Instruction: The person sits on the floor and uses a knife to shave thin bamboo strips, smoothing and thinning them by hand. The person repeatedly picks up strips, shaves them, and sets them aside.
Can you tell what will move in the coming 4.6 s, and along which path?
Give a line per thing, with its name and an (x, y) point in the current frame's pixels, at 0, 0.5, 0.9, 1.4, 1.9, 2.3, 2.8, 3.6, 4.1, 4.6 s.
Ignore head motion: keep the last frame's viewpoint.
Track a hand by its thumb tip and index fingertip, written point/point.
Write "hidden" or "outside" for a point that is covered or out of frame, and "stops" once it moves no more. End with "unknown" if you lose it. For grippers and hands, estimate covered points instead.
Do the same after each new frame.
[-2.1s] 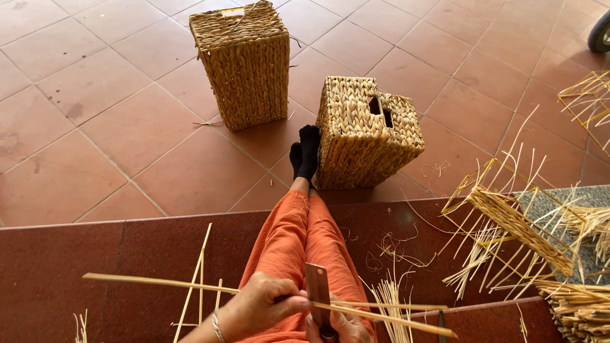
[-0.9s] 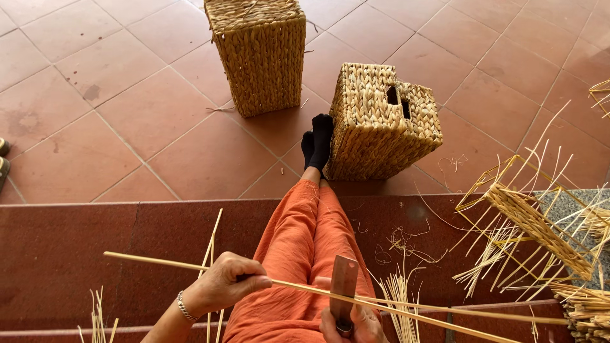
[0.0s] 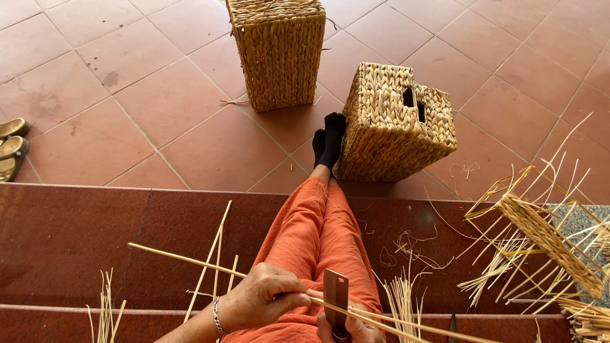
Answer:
knife with wooden handle: (336, 313) (333, 310) (355, 307) (339, 310) (349, 307) (337, 309) (350, 300) (410, 139) (320, 127) (387, 123)
long thin bamboo strip: (310, 298) (315, 300) (317, 287) (326, 303) (326, 293) (330, 304) (345, 294) (414, 101) (264, 164) (260, 195)
left hand: (307, 301)/(306, 297) (318, 307)/(316, 299) (298, 289)/(283, 292) (327, 309)/(315, 306) (295, 288)/(283, 293) (323, 304)/(316, 302) (299, 283)/(283, 290) (341, 232)/(341, 213) (287, 156)/(272, 139) (299, 179)/(295, 180)
right hand: (350, 306)/(328, 291) (344, 288)/(323, 282) (365, 304)/(333, 289) (351, 303)/(327, 287) (362, 307)/(325, 287) (351, 304)/(328, 288) (366, 299)/(327, 282) (410, 105)/(384, 114) (311, 136)/(327, 100) (376, 119)/(389, 102)

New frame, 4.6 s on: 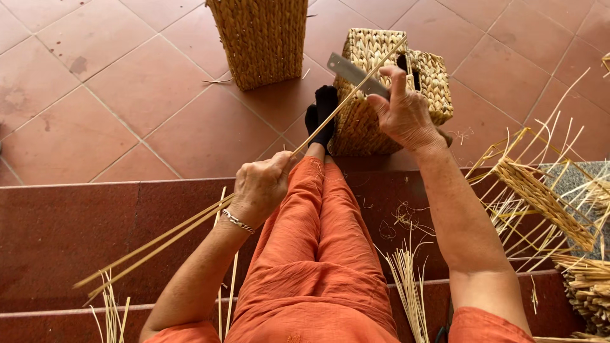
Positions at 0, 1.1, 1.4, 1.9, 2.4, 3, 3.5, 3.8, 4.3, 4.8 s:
knife with wooden handle: (381, 93) (482, 159) (441, 191) (352, 217) (333, 237) (356, 219) (372, 204) (381, 199) (395, 190) (446, 171)
long thin bamboo strip: (255, 179) (324, 231) (273, 223) (302, 194) (368, 176) (341, 186) (317, 192) (295, 199) (265, 209) (222, 212)
left hand: (294, 159)/(290, 160) (347, 229)/(347, 230) (330, 190)/(333, 191) (288, 203)/(290, 201) (301, 211)/(303, 209) (284, 219)/(284, 220) (244, 229)/(244, 228) (223, 235)/(225, 234) (196, 242)/(199, 241) (175, 242)/(180, 242)
right hand: (370, 90)/(383, 70) (483, 143)/(481, 151) (438, 167)/(437, 163) (346, 192)/(339, 174) (323, 216)/(314, 199) (347, 199)/(347, 190) (367, 181)/(366, 170) (377, 176)/(376, 163) (392, 166)/(392, 154) (450, 146)/(449, 135)

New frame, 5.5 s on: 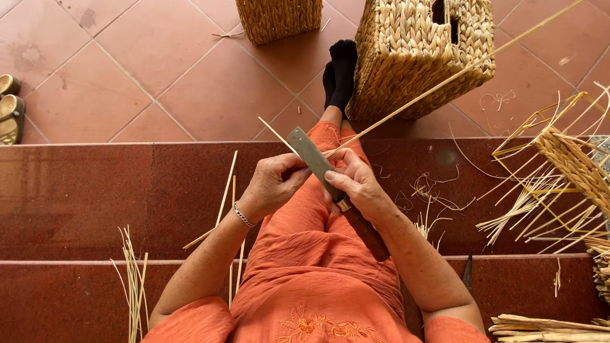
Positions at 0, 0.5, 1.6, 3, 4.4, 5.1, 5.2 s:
knife with wooden handle: (337, 193) (360, 180) (379, 165) (371, 197) (344, 216) (365, 202) (367, 202)
long thin bamboo strip: (383, 120) (362, 135) (304, 163) (227, 167) (382, 160) (377, 166) (379, 166)
left hand: (309, 170)/(311, 165) (299, 185)/(300, 183) (234, 201)/(239, 189) (256, 165)/(252, 158) (325, 194)/(329, 187) (298, 209)/(300, 208) (288, 212)/(292, 210)
right hand: (330, 172)/(325, 159) (355, 154)/(353, 147) (378, 143)/(377, 137) (372, 172)/(363, 155) (341, 199)/(334, 181) (365, 182)/(361, 175) (368, 180)/(365, 173)

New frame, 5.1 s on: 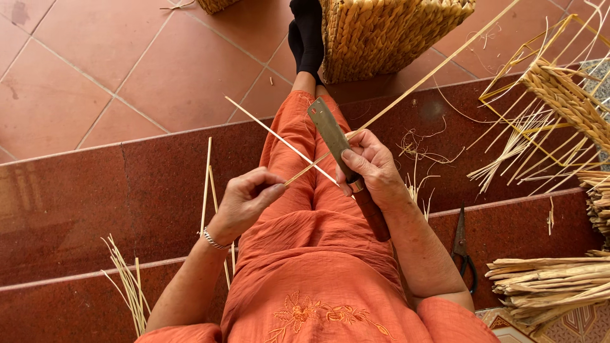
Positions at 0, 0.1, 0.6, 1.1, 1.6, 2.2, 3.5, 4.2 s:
knife with wooden handle: (350, 171) (352, 171) (367, 154) (318, 179) (366, 151) (384, 147) (344, 174) (377, 166)
long thin bamboo strip: (357, 131) (359, 131) (345, 135) (353, 121) (318, 143) (273, 157) (205, 185) (202, 182)
left hand: (282, 189)/(285, 187) (273, 193)/(277, 190) (235, 205)/(241, 204) (278, 172)/(279, 165) (252, 179)/(254, 178) (216, 185)/(221, 181) (274, 162)/(271, 158) (271, 160)/(267, 157)
right hand: (346, 150)/(342, 144) (350, 148)/(346, 141) (367, 131)/(364, 126) (314, 156)/(313, 148) (365, 129)/(364, 123) (384, 119)/(384, 114) (341, 150)/(334, 131) (379, 141)/(372, 112)

